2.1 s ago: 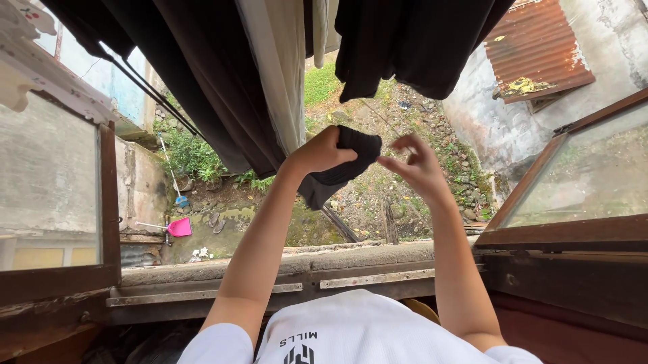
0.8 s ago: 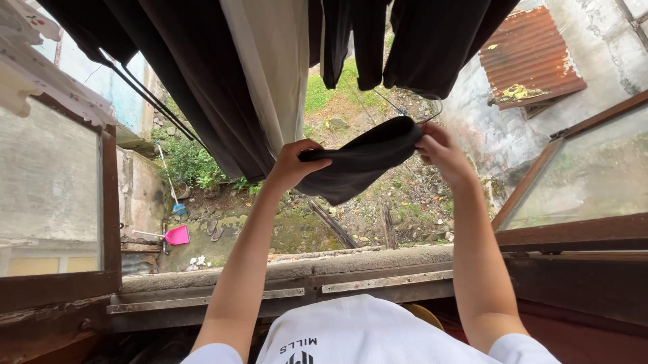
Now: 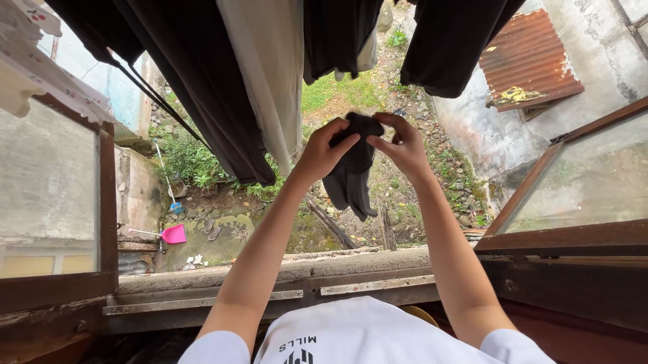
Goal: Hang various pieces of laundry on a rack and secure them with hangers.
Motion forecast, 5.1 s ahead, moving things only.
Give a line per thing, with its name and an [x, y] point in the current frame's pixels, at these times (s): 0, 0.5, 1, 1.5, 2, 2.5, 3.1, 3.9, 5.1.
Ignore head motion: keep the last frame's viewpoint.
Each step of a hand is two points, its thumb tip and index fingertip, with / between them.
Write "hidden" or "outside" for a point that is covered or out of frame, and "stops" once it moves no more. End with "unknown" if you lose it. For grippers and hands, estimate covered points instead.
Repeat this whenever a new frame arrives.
small black garment: [351, 164] [340, 175] [364, 168] [372, 159] [354, 160] [357, 160] [361, 173] [334, 163] [339, 168]
wire hanger: [379, 116] [362, 115] [371, 116] [414, 103] [394, 104] [402, 115] [405, 123] [344, 148] [332, 167]
left hand: [358, 138]/[353, 133] [355, 145]/[356, 135] [349, 189]/[352, 165] [341, 172]/[333, 169] [322, 166]/[324, 158] [340, 149]/[335, 146] [347, 163]/[340, 170] [322, 145]/[317, 137] [314, 131]/[324, 146]
right hand: [370, 138]/[378, 122] [360, 152]/[364, 139] [385, 142]/[383, 132] [424, 120]/[414, 113] [399, 125]/[398, 117] [402, 145]/[403, 136] [403, 141]/[403, 139] [393, 165]/[374, 173] [367, 171]/[374, 146]

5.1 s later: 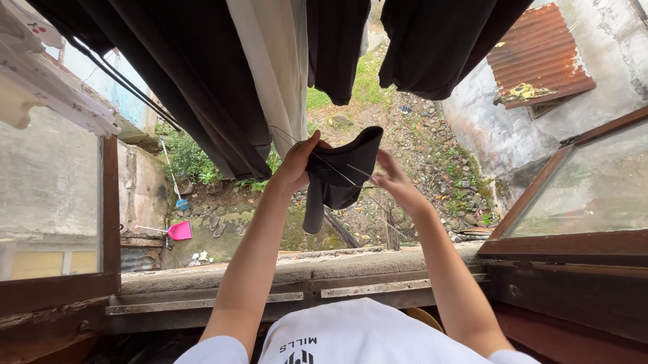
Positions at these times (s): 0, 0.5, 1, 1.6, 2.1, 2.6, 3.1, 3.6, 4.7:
small black garment: [341, 170] [333, 168] [334, 170] [334, 177] [343, 170] [338, 157] [343, 175] [355, 139] [364, 180]
wire hanger: [334, 169] [313, 177] [299, 183] [306, 169] [306, 148] [312, 168] [313, 192] [320, 201] [333, 168]
left hand: [316, 132]/[326, 148] [303, 131]/[318, 143] [297, 134]/[306, 145] [306, 143]/[309, 154] [292, 142]/[288, 150] [317, 167]/[338, 175] [301, 169]/[312, 187] [305, 159]/[315, 177] [344, 135]/[329, 144]
right hand: [369, 174]/[378, 148] [354, 164]/[354, 169] [359, 164]/[359, 151] [354, 152]/[353, 153] [342, 142]/[349, 132] [346, 137]/[347, 132] [359, 134]/[366, 139] [422, 100]/[387, 100] [395, 166]/[395, 160]

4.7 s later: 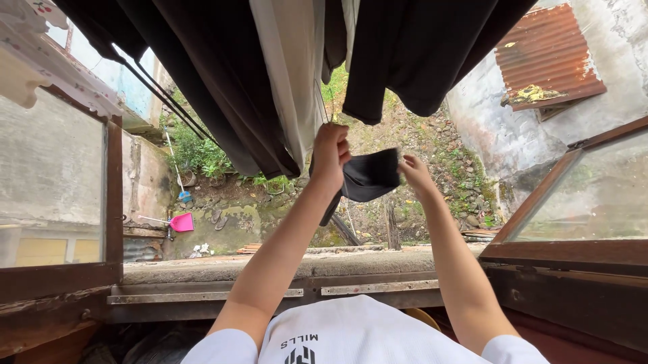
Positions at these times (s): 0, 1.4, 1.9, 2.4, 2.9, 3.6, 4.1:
small black garment: [367, 176] [374, 159] [380, 165] [348, 144] [350, 144] [397, 160] [421, 234]
wire hanger: [336, 162] [393, 108] [388, 110] [383, 108] [382, 105] [410, 105] [461, 182]
left hand: [349, 129]/[333, 137] [335, 102]/[332, 102] [386, 155]/[388, 136] [414, 179]/[414, 173] [418, 180]/[419, 178] [338, 135]/[315, 110] [356, 157]/[357, 140]
right hand: [399, 163]/[399, 157] [433, 173]/[425, 167] [424, 167]/[416, 172] [424, 148]/[421, 168] [427, 147]/[431, 170] [468, 156]/[468, 187] [551, 257]/[562, 288]

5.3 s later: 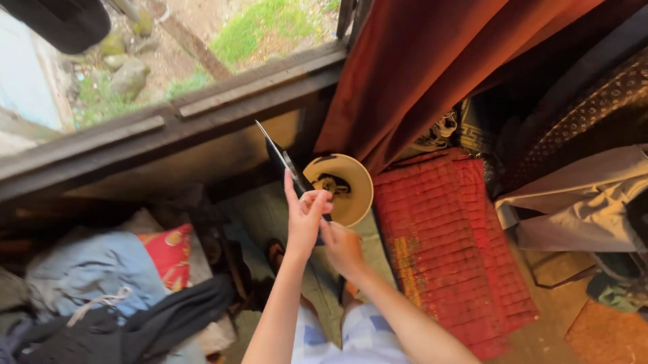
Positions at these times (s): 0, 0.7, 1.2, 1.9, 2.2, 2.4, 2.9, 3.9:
small black garment: [291, 177] [311, 186] [315, 180] [309, 184] [307, 186] [311, 187] [325, 236] [309, 243]
wire hanger: [287, 162] [300, 186] [301, 176] [297, 177] [299, 187] [304, 188] [323, 188] [314, 192]
white bra: [326, 186] [326, 186] [326, 186] [323, 183] [324, 185] [334, 185] [433, 214] [424, 236]
left hand: [321, 195]/[287, 172] [300, 178]/[308, 173] [291, 170]/[307, 155] [289, 173]/[303, 158] [296, 172]/[307, 166] [305, 171]/[312, 169] [342, 158]/[338, 162] [334, 163]/[323, 153]
right hand: [322, 224]/[323, 231] [341, 203]/[336, 195] [318, 190]/[318, 188] [314, 179]/[318, 175] [326, 189]/[330, 184] [341, 187]/[344, 182] [371, 176]/[377, 168] [406, 150]/[403, 122]

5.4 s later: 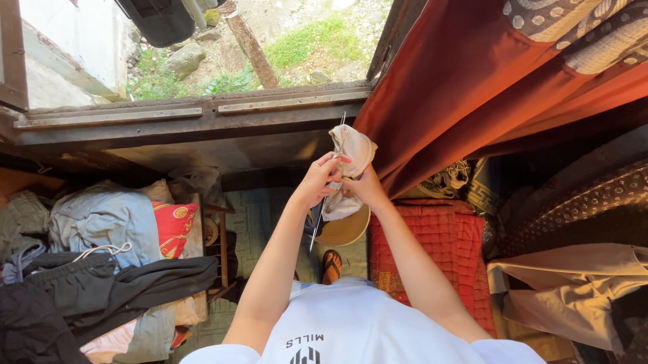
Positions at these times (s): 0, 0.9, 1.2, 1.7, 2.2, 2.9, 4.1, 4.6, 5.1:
small black garment: [317, 219] [311, 209] [319, 212] [322, 218] [311, 221] [322, 214] [347, 223] [356, 223] [373, 210]
wire hanger: [327, 182] [323, 155] [328, 156] [318, 183] [309, 187] [321, 181] [371, 166] [381, 175] [391, 176]
white bra: [347, 170] [372, 170] [375, 170] [379, 166] [389, 170] [369, 178] [354, 181] [358, 183] [362, 184]
left hand: [338, 159]/[349, 162] [323, 165]/[324, 164] [338, 171]/[335, 167] [336, 193]/[329, 164] [331, 182]/[321, 169] [320, 156]/[326, 161] [331, 159]/[337, 149] [331, 152]/[342, 159] [330, 154]/[325, 164]
right hand: [340, 185]/[344, 160] [377, 166]/[389, 156] [377, 162]/[391, 150] [375, 168]/[385, 147] [402, 168]/[396, 147] [383, 165]/[374, 163] [359, 165]/[350, 167] [367, 164]/[359, 170] [379, 163]/[368, 167]

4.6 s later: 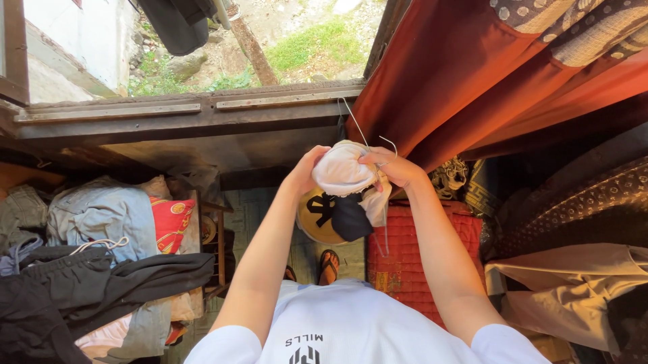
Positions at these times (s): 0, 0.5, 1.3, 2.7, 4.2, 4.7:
small black garment: [349, 216] [367, 203] [328, 214] [327, 187] [319, 197] [318, 190]
wire hanger: [375, 170] [385, 170] [358, 166] [321, 172] stops
white bra: [352, 178] [356, 178] [335, 163] [367, 160] [361, 174] [367, 167]
left hand: [326, 147]/[338, 155] [325, 148]/[320, 159] [387, 207]/[377, 204] [322, 174]/[318, 177] [319, 170]/[310, 176] [316, 168]/[308, 173]
right hand: [361, 158]/[353, 165] [372, 157]/[362, 161] [347, 155]/[344, 158] [373, 149]/[367, 143] [369, 169]/[382, 165] [384, 157]/[386, 157]

